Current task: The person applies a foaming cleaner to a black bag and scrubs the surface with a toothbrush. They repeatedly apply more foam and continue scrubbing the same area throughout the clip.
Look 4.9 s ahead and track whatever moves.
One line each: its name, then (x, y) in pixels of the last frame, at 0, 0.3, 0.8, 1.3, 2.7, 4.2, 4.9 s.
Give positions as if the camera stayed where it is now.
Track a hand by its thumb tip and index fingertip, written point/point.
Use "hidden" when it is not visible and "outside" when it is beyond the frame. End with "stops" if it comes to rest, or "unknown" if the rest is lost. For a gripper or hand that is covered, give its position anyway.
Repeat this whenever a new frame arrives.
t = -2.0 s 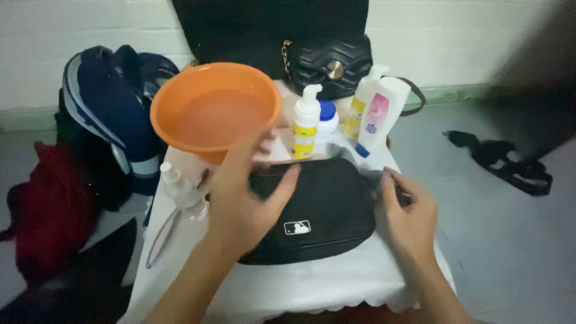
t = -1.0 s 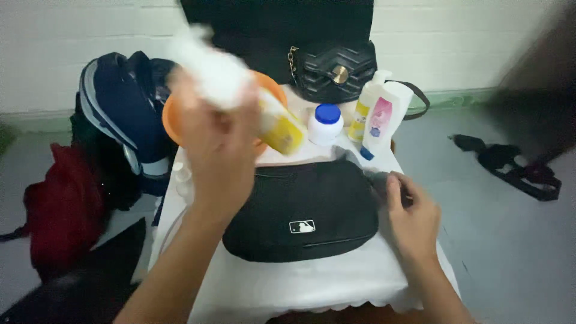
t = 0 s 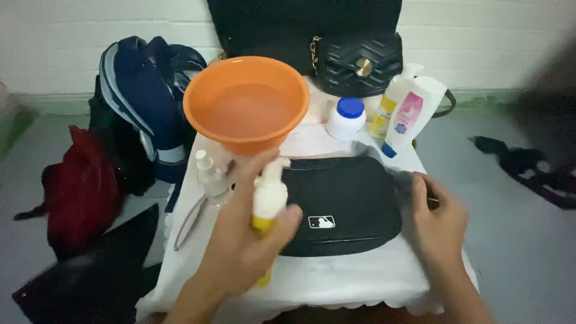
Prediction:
white foam pump bottle with yellow label: (266, 216) (267, 222) (266, 211) (269, 218) (320, 180) (243, 236) (243, 212)
left hand: (295, 213)/(275, 160) (283, 231)/(292, 167) (281, 214)/(281, 175) (292, 224)/(290, 185) (342, 188)/(351, 144) (260, 249)/(273, 202) (256, 217)/(260, 166)

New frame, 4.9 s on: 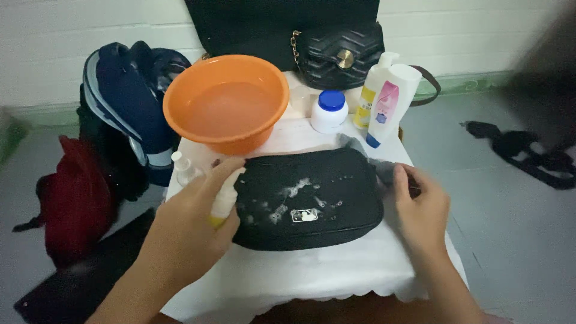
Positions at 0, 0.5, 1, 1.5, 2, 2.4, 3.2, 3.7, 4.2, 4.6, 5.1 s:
white foam pump bottle with yellow label: (219, 212) (233, 187) (235, 185) (237, 189) (238, 192) (236, 200) (310, 99) (309, 112) (296, 116) stops
white and pink toothbrush: (184, 206) (184, 206) (184, 206) (184, 206) (184, 206) (184, 206) (184, 206) (184, 206) (184, 206) (186, 206) (133, 230)
left hand: (234, 217)/(236, 165) (246, 192)/(250, 142) (247, 184)/(242, 142) (250, 193)/(252, 138) (247, 200)/(244, 154) (249, 211)/(245, 171) (339, 100)/(322, 74) (326, 117)/(310, 75) (264, 221)/(251, 192) (182, 231)/(161, 219) (116, 280)/(109, 272)

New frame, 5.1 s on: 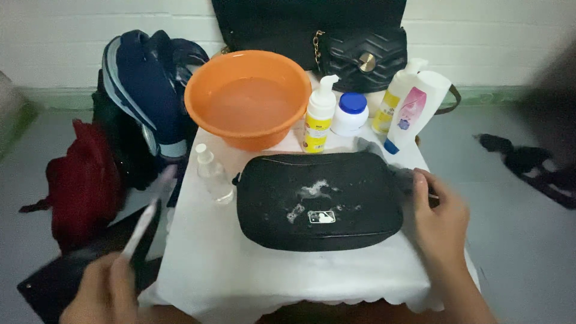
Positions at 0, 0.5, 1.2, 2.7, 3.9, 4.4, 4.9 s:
white and pink toothbrush: (144, 221) (243, 251) (239, 247) (255, 229) (280, 232) (272, 231) (258, 228)
left hand: (124, 269)/(117, 260) (208, 269)/(212, 262) (230, 267)/(233, 254) (252, 234)/(256, 225) (262, 241)/(267, 231) (265, 245)/(267, 237) (256, 243)/(261, 233)
right hand: (418, 178)/(417, 173) (404, 189)/(403, 165) (393, 190)/(388, 169) stops

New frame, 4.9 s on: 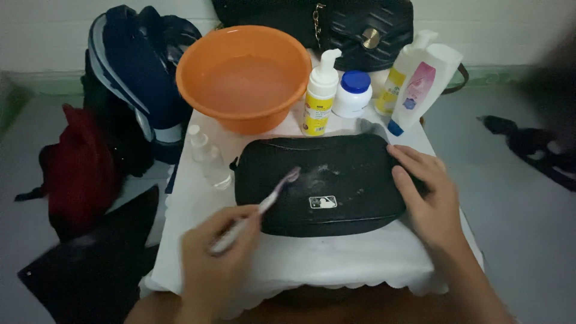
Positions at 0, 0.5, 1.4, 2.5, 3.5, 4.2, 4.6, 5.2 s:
white and pink toothbrush: (258, 211) (261, 222) (279, 211) (288, 224) (287, 214) (263, 200) (279, 220) (264, 232)
left hand: (257, 225)/(262, 215) (261, 218)/(263, 218) (282, 218)/(287, 210) (277, 231)/(281, 219) (272, 224)/(276, 211) (266, 218)/(269, 204) (264, 230)/(274, 215) (250, 246)/(260, 231)

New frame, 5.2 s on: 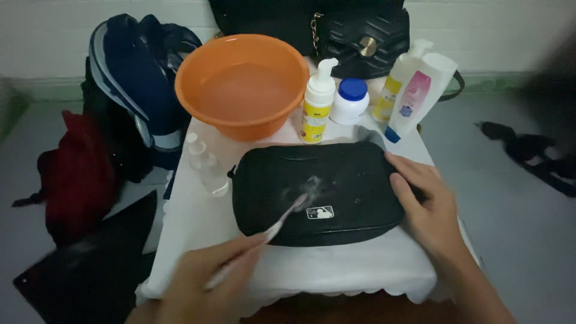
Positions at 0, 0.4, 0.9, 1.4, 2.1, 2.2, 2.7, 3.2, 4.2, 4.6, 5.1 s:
white and pink toothbrush: (263, 240) (241, 247) (243, 226) (273, 236) (266, 233) (260, 254) (218, 261) (215, 231) (234, 238) (240, 257) (246, 243)
left hand: (249, 255)/(259, 239) (231, 258)/(241, 243) (237, 242)/(246, 227) (257, 254)/(264, 238) (257, 254)/(261, 238) (245, 270)/(254, 254) (207, 266)/(214, 260) (209, 246)/(216, 233) (220, 248)/(228, 237) (226, 264)/(235, 256) (241, 254)/(245, 239)

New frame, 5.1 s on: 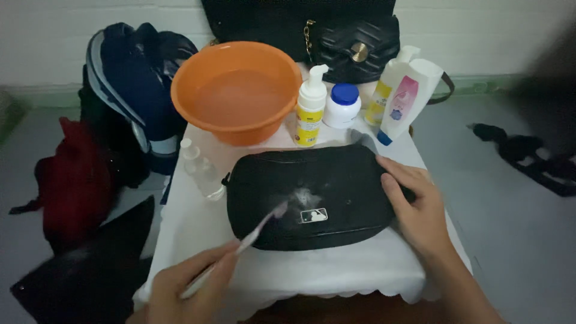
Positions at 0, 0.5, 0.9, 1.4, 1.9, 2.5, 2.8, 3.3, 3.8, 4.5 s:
white and pink toothbrush: (239, 248) (291, 235) (312, 236) (336, 260) (308, 264) (258, 238) (240, 243) (276, 230) (242, 237) (266, 227)
left hand: (235, 258)/(239, 243) (279, 248)/(278, 240) (305, 251)/(303, 237) (319, 274)/(325, 258) (297, 301)/(305, 281) (266, 256)/(268, 241) (237, 258)/(239, 240) (265, 244)/(265, 232) (245, 242)/(250, 228) (257, 236)/(259, 222)

